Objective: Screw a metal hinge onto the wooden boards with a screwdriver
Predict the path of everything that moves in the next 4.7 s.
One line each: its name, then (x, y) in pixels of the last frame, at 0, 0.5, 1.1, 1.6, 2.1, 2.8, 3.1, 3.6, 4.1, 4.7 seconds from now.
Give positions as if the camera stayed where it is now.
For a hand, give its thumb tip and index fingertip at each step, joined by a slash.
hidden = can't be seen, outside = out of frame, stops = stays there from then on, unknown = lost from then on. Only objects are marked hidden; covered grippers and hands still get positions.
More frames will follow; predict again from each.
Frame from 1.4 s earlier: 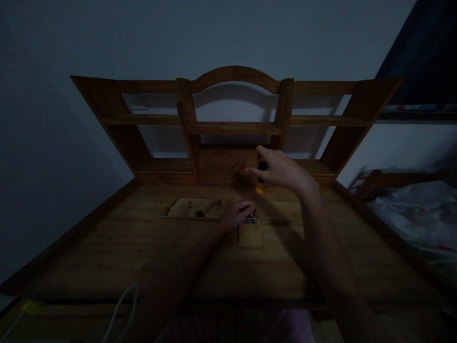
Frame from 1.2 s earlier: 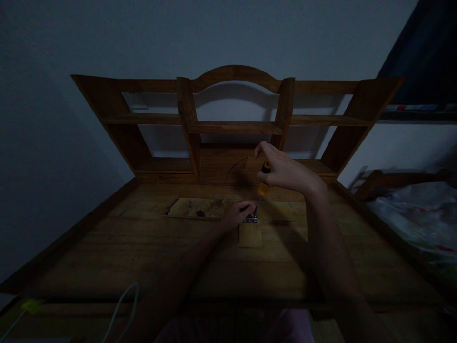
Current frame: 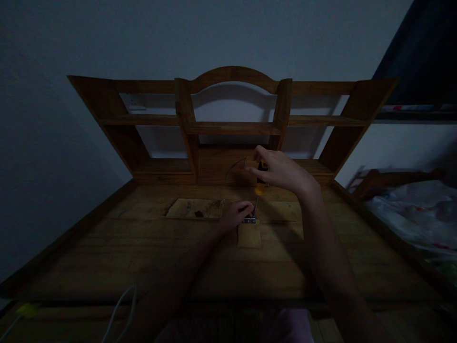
left hand: (255, 206)/(254, 214) (254, 208)/(255, 213) (257, 217)/(260, 214) stops

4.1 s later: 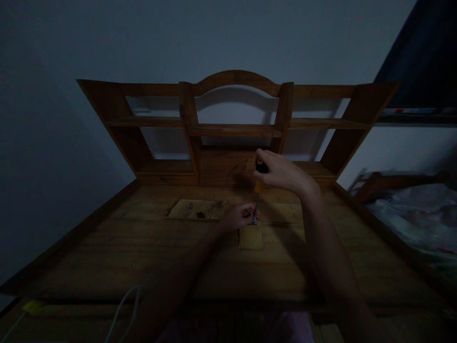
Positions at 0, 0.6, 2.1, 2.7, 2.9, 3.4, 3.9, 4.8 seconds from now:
yellow and black screwdriver: (261, 178) (262, 177) (274, 169) (277, 168) (279, 167) stops
right hand: (256, 172)/(256, 165) (257, 171)/(257, 166) (272, 158)/(272, 153) (274, 156)/(274, 151) (276, 155)/(276, 150) (279, 155)/(278, 150) stops

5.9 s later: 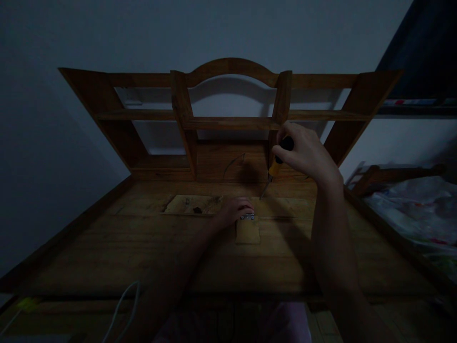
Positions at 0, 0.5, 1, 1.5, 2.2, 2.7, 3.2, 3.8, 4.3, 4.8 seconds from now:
yellow and black screwdriver: (278, 160) (278, 160) (278, 160) (277, 161) (277, 161) (281, 160) (284, 159) (269, 173) (250, 181) (246, 182)
small metal piece: hidden hidden hidden hidden hidden hidden (125, 187) (116, 209) stops
left hand: (254, 211)/(254, 213) (255, 211)/(255, 212) (257, 212)/(252, 212) (258, 211)/(253, 210) (251, 201)/(251, 206) (184, 180)/(181, 181) (138, 178)/(138, 180) (239, 228)/(244, 205) (237, 233)/(244, 211) (238, 235)/(243, 210)
right hand: (276, 147)/(276, 143) (276, 148)/(276, 143) (276, 148)/(275, 144) (275, 148)/(275, 144) (275, 148)/(275, 143) (279, 147)/(280, 143) (284, 145)/(284, 141) (264, 164)/(266, 164) (244, 172)/(246, 172) (239, 174)/(242, 173)

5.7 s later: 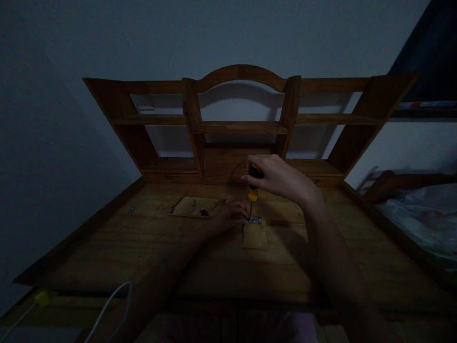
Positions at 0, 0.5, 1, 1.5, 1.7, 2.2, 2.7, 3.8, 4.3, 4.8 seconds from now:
yellow and black screwdriver: (254, 187) (255, 188) (245, 192) (246, 185) (250, 178) (241, 175) (245, 175) (247, 175) (242, 174) (245, 172)
small square wooden board: (255, 236) (255, 236) (254, 235) (256, 236) (253, 226) (240, 211) stops
silver metal hinge: (255, 221) (255, 221) (254, 220) (257, 220) (254, 212) (240, 201) stops
left hand: (250, 223)/(249, 220) (251, 224)/(250, 221) (251, 222)/(250, 218) (253, 219)/(251, 222) (248, 211)/(249, 214) (239, 203)/(236, 195) (240, 207)/(237, 192) (241, 207)/(239, 193) (241, 207)/(238, 193) (240, 202)/(242, 199)
right hand: (245, 178)/(252, 176) (249, 184)/(251, 180) (247, 197)/(237, 190) (241, 185)/(239, 166) (246, 176)/(245, 158) (240, 174)/(239, 161) (245, 171)/(240, 159) (249, 169)/(244, 157) (247, 170)/(242, 153) (250, 164)/(250, 158)

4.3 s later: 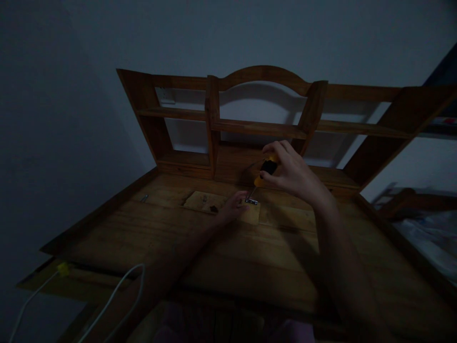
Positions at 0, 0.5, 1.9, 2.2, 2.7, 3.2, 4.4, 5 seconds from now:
yellow and black screwdriver: (264, 175) (267, 174) (283, 210) stops
left hand: (251, 207)/(249, 194) (250, 202)/(251, 200) (245, 195)/(245, 196) (245, 196)/(246, 197) (244, 198)/(246, 197) (245, 200)/(247, 206) (247, 200)/(246, 206) unknown
right hand: (265, 171)/(262, 154) (269, 166)/(269, 160) (261, 199)/(263, 189) (242, 231)/(255, 193) (255, 217)/(248, 213) (250, 216)/(246, 208) (256, 205)/(248, 206) (256, 205)/(248, 206)

